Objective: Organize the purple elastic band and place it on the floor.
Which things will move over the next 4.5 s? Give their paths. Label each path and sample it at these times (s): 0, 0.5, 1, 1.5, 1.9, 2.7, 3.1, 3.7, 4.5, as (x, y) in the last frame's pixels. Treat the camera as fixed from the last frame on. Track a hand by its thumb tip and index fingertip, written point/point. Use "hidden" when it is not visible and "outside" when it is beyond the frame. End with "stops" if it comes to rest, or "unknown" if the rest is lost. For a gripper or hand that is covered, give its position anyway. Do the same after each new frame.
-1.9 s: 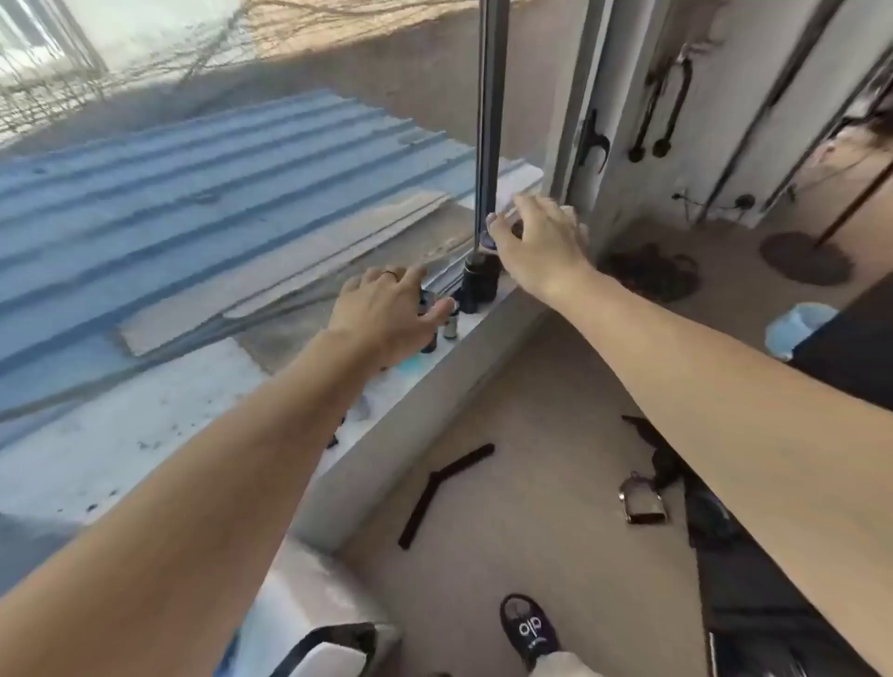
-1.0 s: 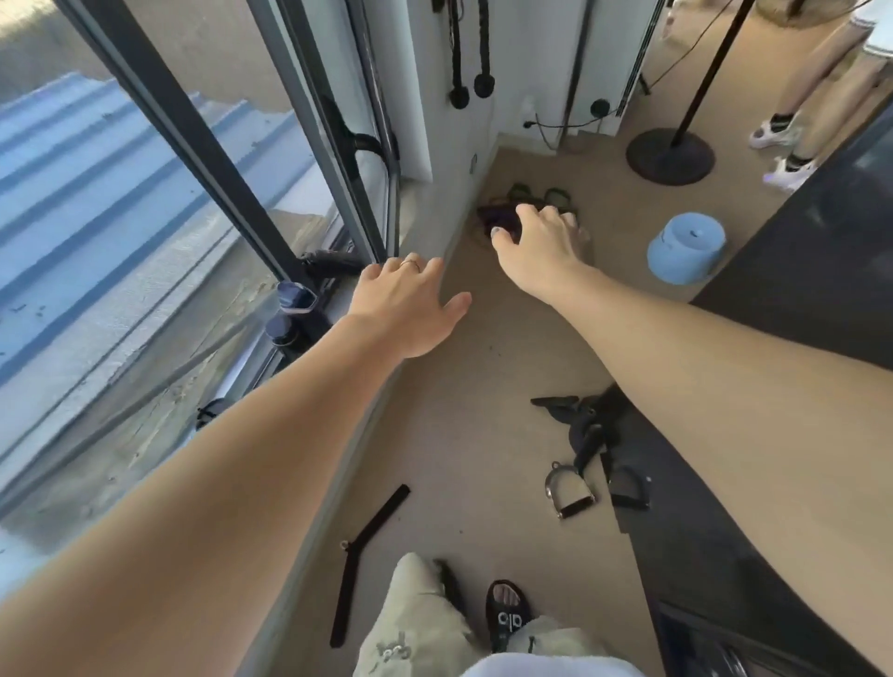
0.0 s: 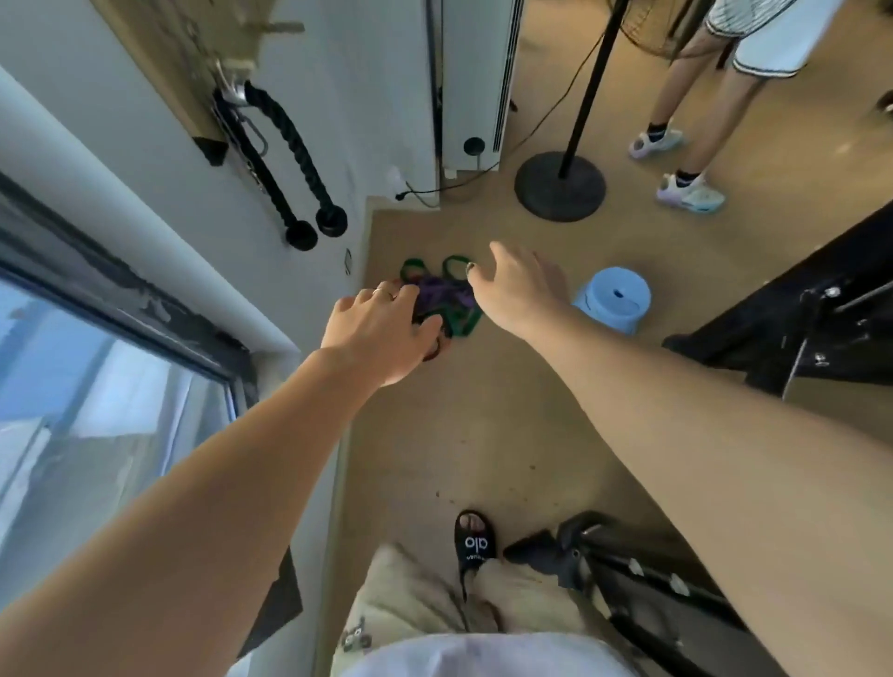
purple elastic band: (441, 293) (441, 293) (441, 293) (441, 293) (441, 293) (420, 300) (417, 308) (434, 277) (454, 241)
left hand: (435, 314)/(412, 305) (430, 151)/(410, 162) (412, 102)/(410, 117) (434, 86)/(425, 109) (429, 119)/(416, 137) (444, 274)/(431, 275) (442, 294)/(427, 282) (452, 252)/(443, 254) (474, 215)/(465, 211)
right hand: (474, 263)/(495, 246) (457, 123)/(472, 118) (436, 74)/(444, 83) (437, 72)/(445, 82) (425, 104)/(427, 112) (445, 273)/(437, 273) (445, 286)/(432, 283) (452, 253)/(443, 255) (461, 210)/(467, 201)

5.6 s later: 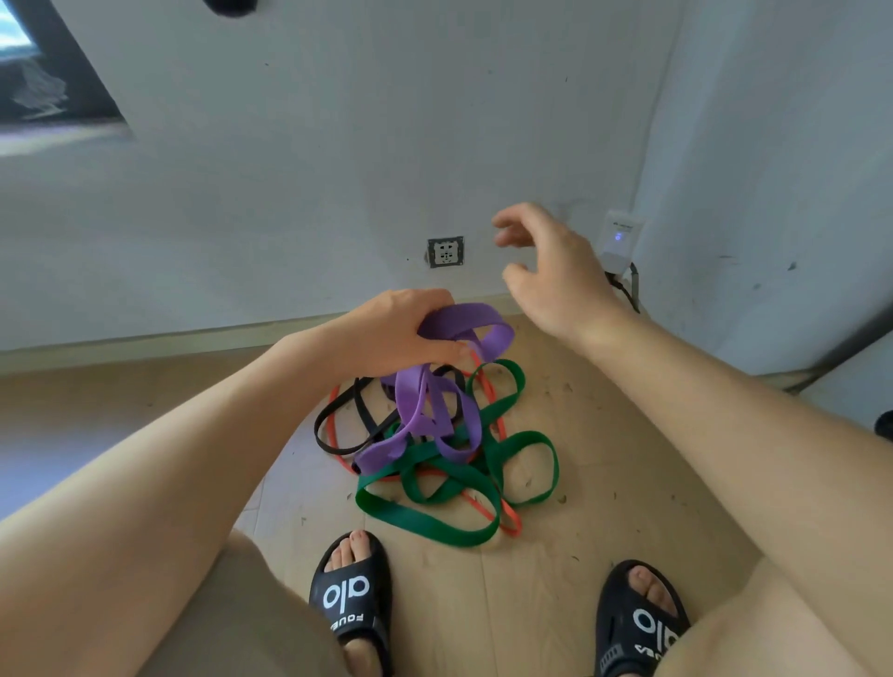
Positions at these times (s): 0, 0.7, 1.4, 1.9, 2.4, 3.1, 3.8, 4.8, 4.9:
purple elastic band: (430, 374) (449, 344) (452, 338) (463, 328) (479, 317) (457, 303) (479, 299) (468, 314) (479, 303)
left hand: (477, 348)/(447, 336) (467, 375)/(454, 356) (471, 344)/(467, 322) (483, 347)/(479, 315) (469, 345)/(454, 327) (436, 367)/(431, 355) (467, 360)/(452, 330) (450, 372)/(437, 354) (441, 361)/(428, 341)
right hand: (515, 266)/(496, 224) (463, 271)/(473, 275) (505, 290)/(488, 281) (468, 289)/(467, 290) (530, 292)/(527, 299) (483, 208)/(498, 225) (465, 258)/(474, 266) (478, 266)/(493, 266) (498, 259)/(511, 267)

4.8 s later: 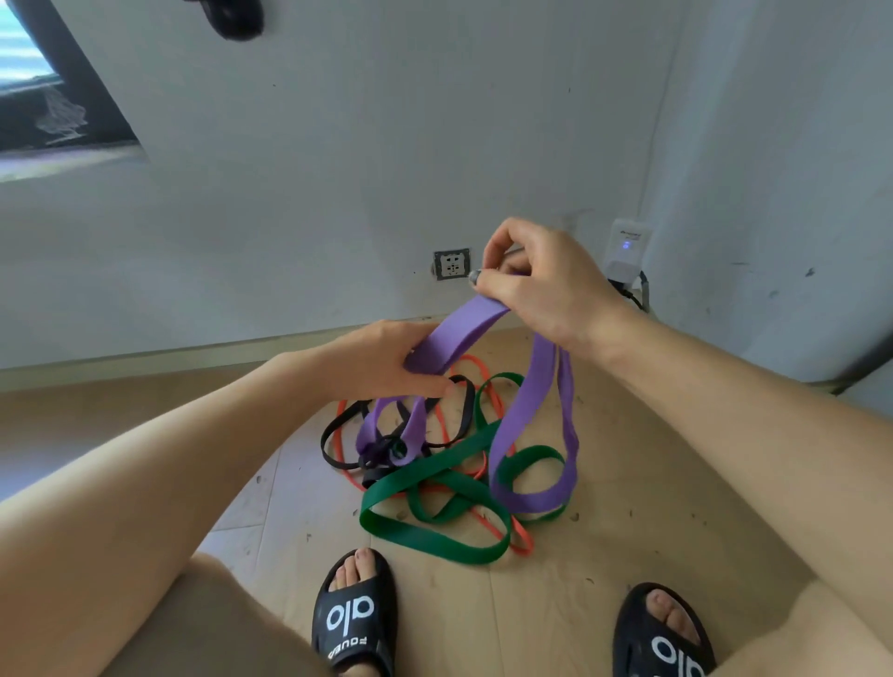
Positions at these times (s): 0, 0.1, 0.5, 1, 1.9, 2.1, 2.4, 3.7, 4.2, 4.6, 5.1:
purple elastic band: (467, 324) (479, 313) (485, 309) (493, 317) (498, 316) (487, 315) (488, 316) (510, 306) (494, 323) (498, 321) (524, 327)
left hand: (452, 384)/(438, 366) (442, 373)/(428, 352) (482, 325)/(486, 292) (472, 369)/(457, 353) (445, 325)/(446, 360) (429, 302)/(437, 329) (423, 308)/(423, 329) (469, 312)/(458, 330) (454, 312)/(448, 332) (448, 327)/(448, 330) (445, 335)/(452, 327)
right hand: (478, 274)/(492, 274) (498, 268)/(512, 275) (473, 249)/(455, 318) (499, 282)/(552, 310) (530, 284)/(558, 308) (519, 288)/(548, 322) (522, 285)/(553, 317) (497, 282)/(530, 301) (491, 307)/(497, 317) (476, 340)/(474, 329) (503, 348)/(501, 334)

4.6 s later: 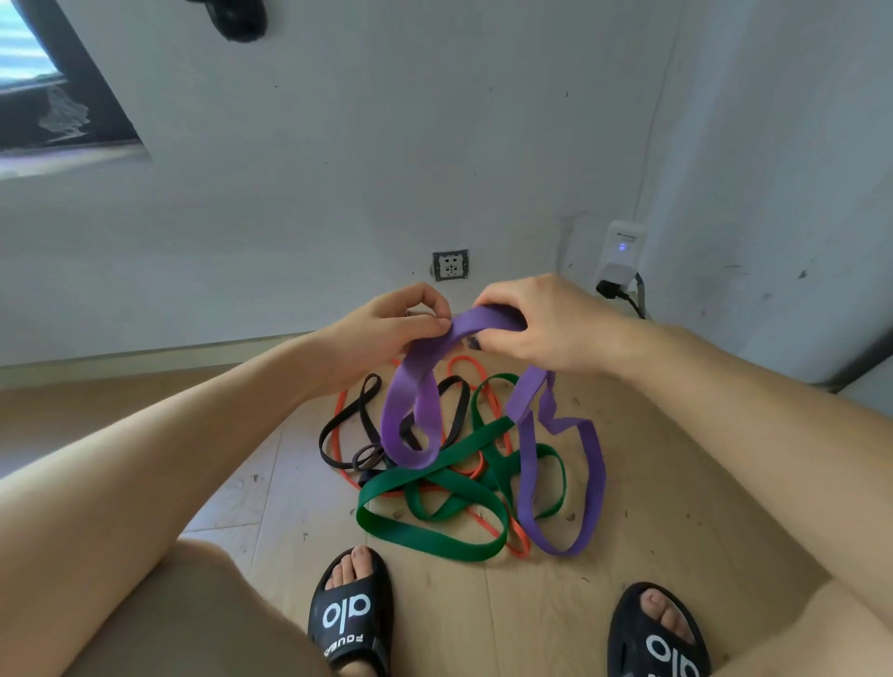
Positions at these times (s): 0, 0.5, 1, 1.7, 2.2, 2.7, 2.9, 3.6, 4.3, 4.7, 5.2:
purple elastic band: (495, 318) (520, 325) (527, 357) (534, 365) (545, 297) (528, 398) (520, 406) (521, 340) (497, 342) (488, 327) (496, 316)
left hand: (446, 325)/(446, 327) (443, 333)/(449, 324) (436, 406)/(455, 375) (444, 379)/(424, 370) (393, 320)/(407, 321) (409, 336)/(443, 298) (475, 379)/(483, 332) (411, 412)/(407, 392) (430, 376)/(443, 353) (449, 355)/(458, 336) (437, 409)/(439, 382)
right hand: (474, 337)/(471, 326) (500, 345)/(498, 331) (491, 266)/(512, 293) (518, 244)/(532, 273) (556, 286)/(570, 305) (486, 284)/(496, 309) (463, 291)/(475, 330) (535, 362)/(520, 331) (527, 380)/(513, 349) (501, 363)/(475, 316) (505, 336)/(487, 300)

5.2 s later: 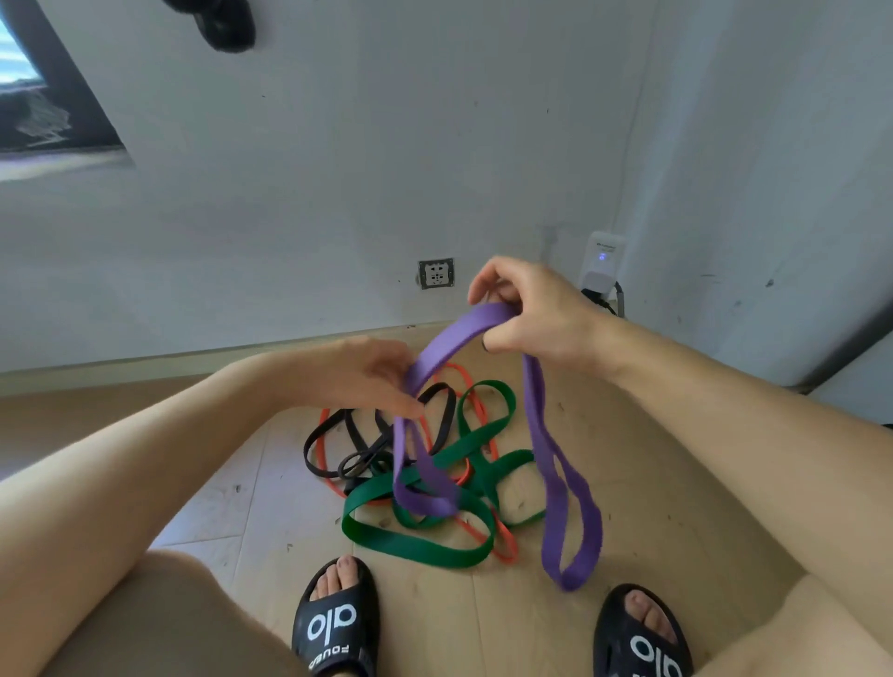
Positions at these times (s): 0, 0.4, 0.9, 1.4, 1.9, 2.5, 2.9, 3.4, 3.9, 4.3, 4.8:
purple elastic band: (481, 321) (461, 326) (466, 298) (473, 366) (484, 350) (463, 369) (457, 352) (470, 329) (395, 388) (338, 389) (197, 462)
left hand: (424, 413)/(426, 387) (437, 348)/(435, 340) (465, 368)/(447, 356) (484, 357)/(481, 338) (468, 345)/(480, 327) (498, 353)/(485, 321) (478, 371)/(476, 340) (443, 401)/(438, 388) (408, 378)/(397, 382) (330, 426)/(318, 405) (130, 516)/(124, 500)
right hand: (490, 341)/(473, 306) (485, 361)/(469, 328) (428, 278)/(437, 271) (424, 262)/(447, 246) (428, 265)/(453, 239) (421, 243)/(450, 223) (487, 222)/(512, 217) (563, 200)/(586, 196) (494, 357)/(471, 303) (371, 403)/(365, 396) (254, 449)/(249, 445)

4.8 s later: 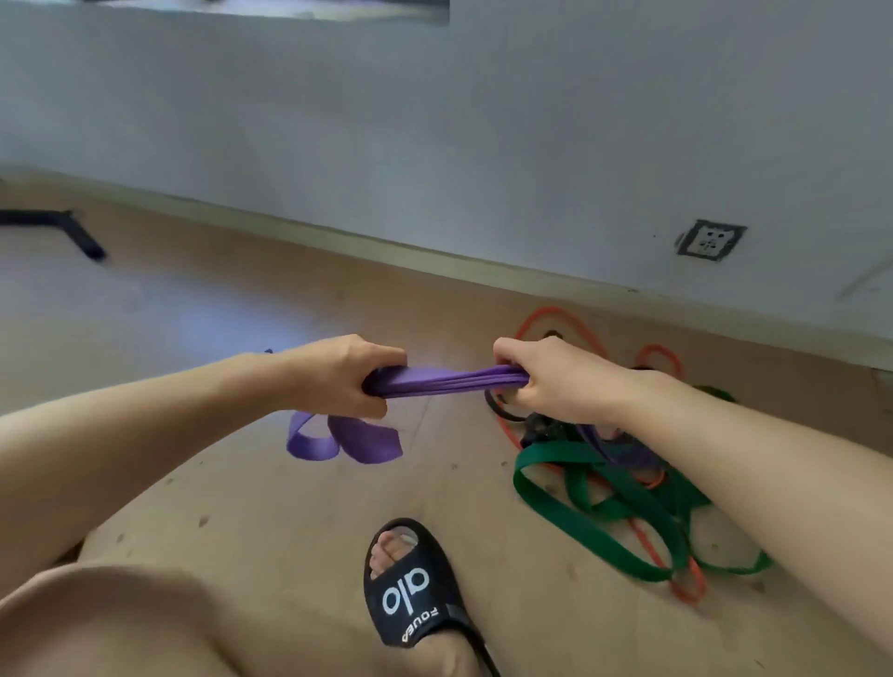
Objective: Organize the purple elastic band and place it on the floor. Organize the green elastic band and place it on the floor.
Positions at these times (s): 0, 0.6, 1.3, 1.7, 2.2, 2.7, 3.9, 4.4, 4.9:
purple elastic band: (452, 378) (392, 383) (375, 407) (380, 408) (371, 417) (359, 438) (362, 407) (323, 425) (323, 425)
left hand: (379, 403)/(381, 388) (351, 387)/(345, 392) (348, 448)/(321, 415) (313, 447)/(310, 426) (310, 493)/(296, 437) (260, 484)/(266, 466) (342, 443)/(329, 395) (456, 419)/(460, 372) (537, 448)/(521, 429)
right hand: (512, 389)/(509, 383) (432, 390)/(436, 382) (432, 403)/(432, 385) (454, 392)/(456, 386) (448, 381)/(456, 377) (452, 383)/(446, 377) (429, 402)/(425, 350) (519, 383)/(526, 382) (547, 396)/(546, 403)

